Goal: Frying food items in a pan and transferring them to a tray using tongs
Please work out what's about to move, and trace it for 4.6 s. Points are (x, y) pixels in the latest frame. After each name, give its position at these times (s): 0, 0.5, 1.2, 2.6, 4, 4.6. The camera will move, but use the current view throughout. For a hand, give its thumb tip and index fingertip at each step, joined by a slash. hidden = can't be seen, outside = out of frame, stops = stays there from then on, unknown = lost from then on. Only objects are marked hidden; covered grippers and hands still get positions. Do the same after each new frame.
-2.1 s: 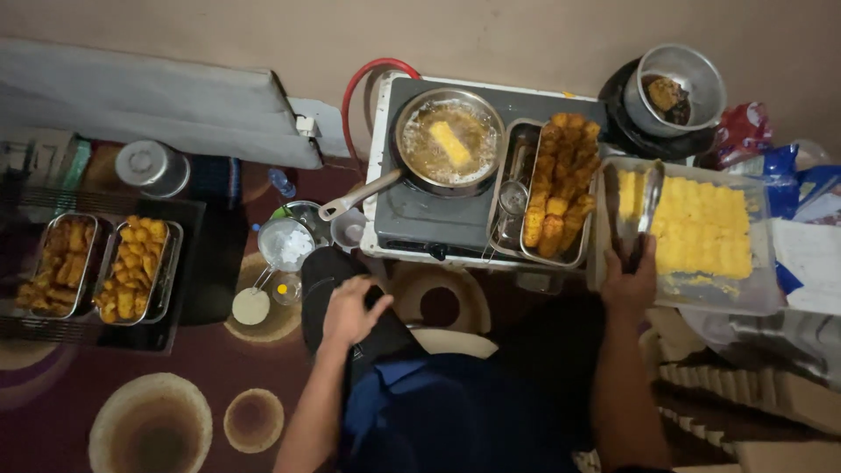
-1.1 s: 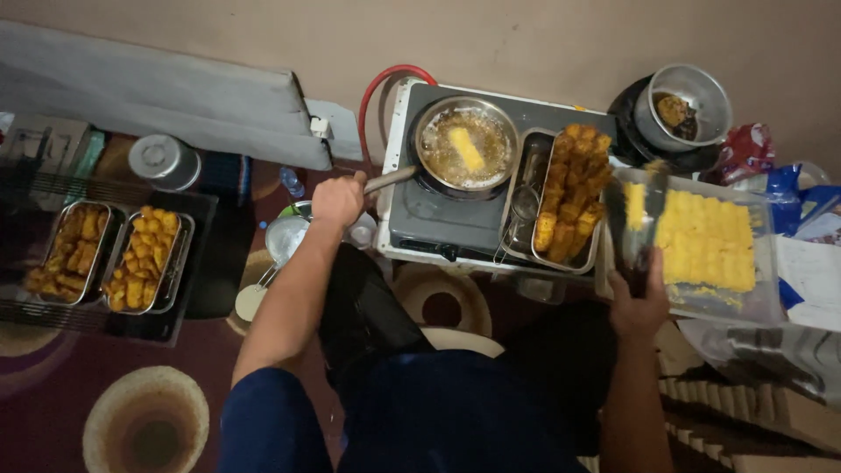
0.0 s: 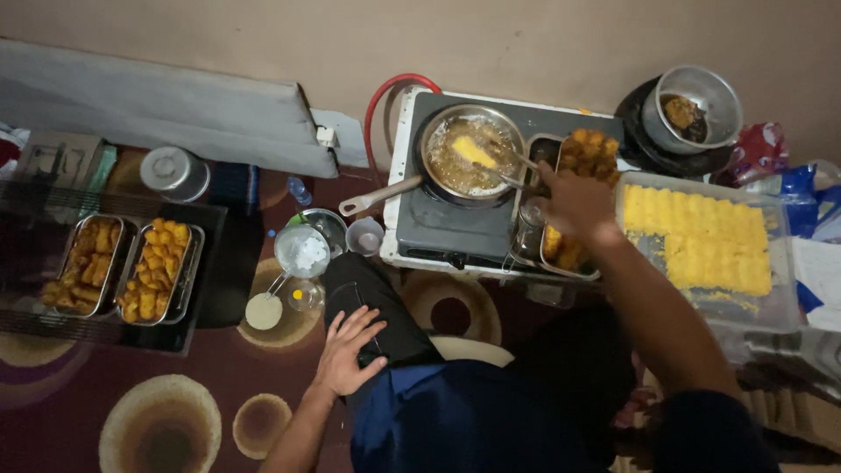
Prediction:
metal tongs: (513, 167) (600, 161) (646, 220) (626, 228) (627, 227) (523, 186)
right hand: (530, 197)/(538, 160) (608, 209)/(608, 194) (623, 263)/(666, 244) (616, 266)/(654, 246) (614, 267)/(654, 247) (541, 216)/(553, 183)

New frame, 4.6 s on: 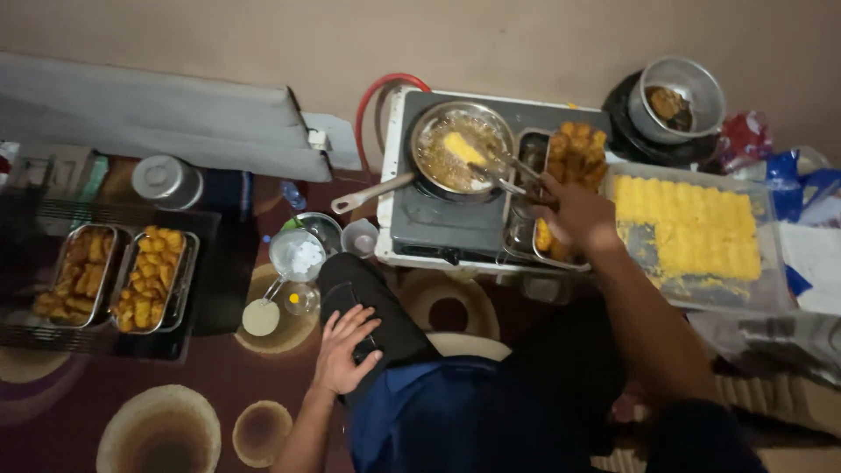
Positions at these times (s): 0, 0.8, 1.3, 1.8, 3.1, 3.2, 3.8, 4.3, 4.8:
metal tongs: (513, 177) (493, 158) (496, 159) (495, 161) (508, 148) (513, 148) (505, 160) (500, 167) (589, 153)
right hand: (530, 206)/(542, 174) (518, 185)/(522, 160) (513, 185)/(520, 162) (518, 188)/(521, 159) (520, 176)/(531, 148) (528, 179)/(538, 160) (519, 193)/(528, 161) (515, 199)/(525, 165) (591, 208)/(593, 185)

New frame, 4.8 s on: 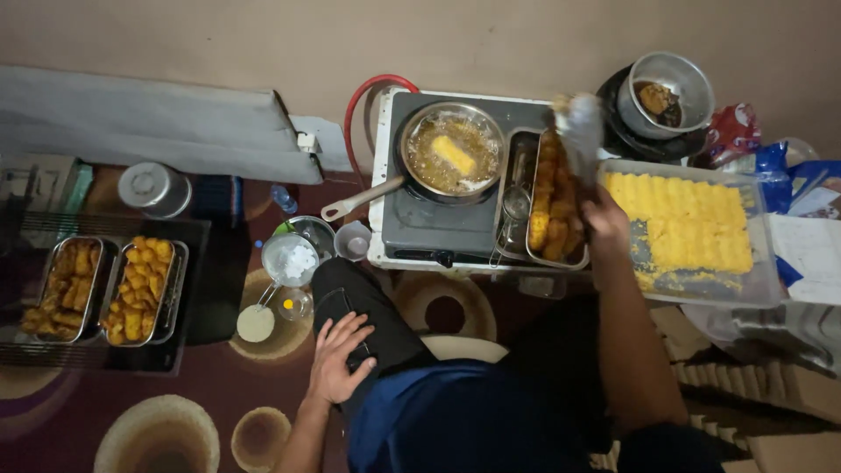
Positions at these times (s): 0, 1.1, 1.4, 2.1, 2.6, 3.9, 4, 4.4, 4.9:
metal tongs: (581, 151) (611, 210) (612, 212) (613, 211) (615, 211) (615, 210) (615, 210) (606, 206) (490, 164)
right hand: (584, 206)/(586, 183) (605, 247)/(617, 225) (608, 247)/(621, 226) (610, 244)/(620, 224) (610, 245)/(613, 229) (610, 245)/(619, 223) (611, 244)/(621, 222) (605, 242)/(623, 221) (516, 191)/(525, 156)

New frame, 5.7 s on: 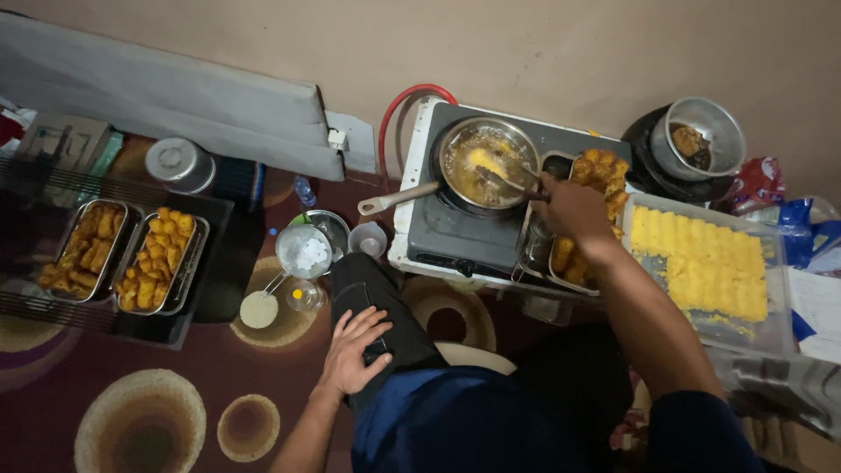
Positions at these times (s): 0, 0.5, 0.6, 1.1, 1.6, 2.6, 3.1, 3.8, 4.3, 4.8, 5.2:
metal tongs: (515, 177) (518, 179) (518, 177) (529, 173) (516, 184) (523, 182) (550, 173) (641, 185) (662, 216) (669, 221) (671, 222)
right hand: (531, 203)/(540, 178) (537, 207)/(545, 182) (537, 204)/(545, 178) (549, 203)/(560, 193) (534, 203)/(545, 175) (544, 208)/(551, 180) (555, 208)/(582, 175) (630, 227)/(632, 212) (642, 248)/(656, 235) (646, 254)/(655, 240) (648, 256)/(656, 243)

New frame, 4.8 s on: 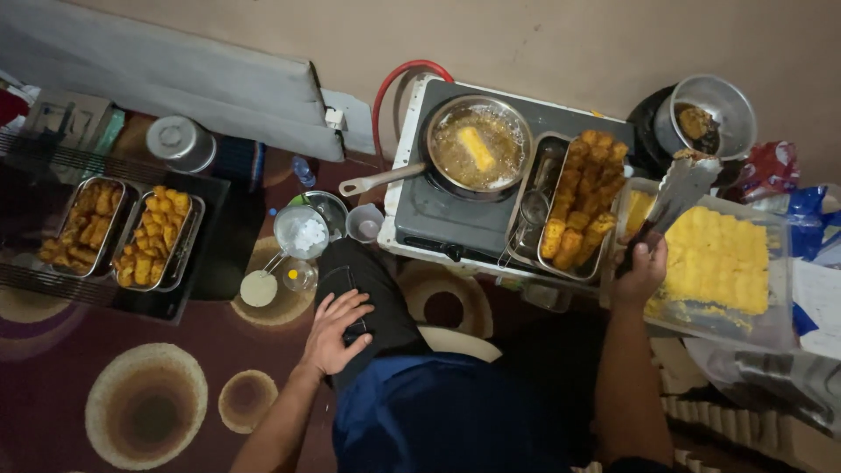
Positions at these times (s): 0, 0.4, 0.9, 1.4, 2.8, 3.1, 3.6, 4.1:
metal tongs: (670, 208) (672, 209) (674, 210) (656, 220) (644, 232) (648, 231) (660, 219) (668, 205)
right hand: (644, 242)/(654, 228) (645, 245)/(655, 231) (645, 245)/(652, 234) (609, 249)/(641, 255) (638, 242)/(642, 225) (642, 243)/(646, 229) (630, 241)/(642, 229) (640, 244)/(640, 240)

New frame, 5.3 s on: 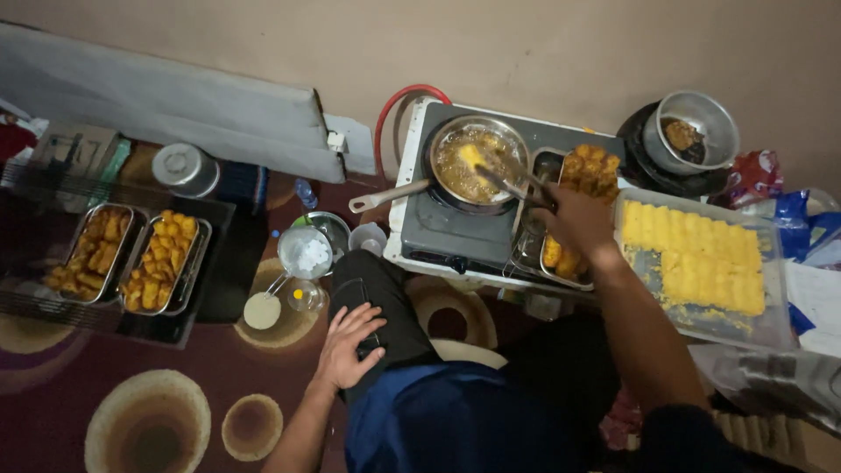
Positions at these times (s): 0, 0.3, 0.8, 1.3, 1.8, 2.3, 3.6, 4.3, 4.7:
metal tongs: (513, 181) (506, 174) (509, 174) (514, 177) (504, 180) (501, 183) (502, 178) (492, 173) (492, 172)
right hand: (533, 212)/(542, 189) (523, 204)/(534, 183) (529, 201)/(540, 176) (529, 206)/(538, 181) (518, 202)/(532, 181) (517, 206)/(531, 185) (515, 201)/(538, 182) (505, 195)/(511, 195) (504, 195)/(514, 201)

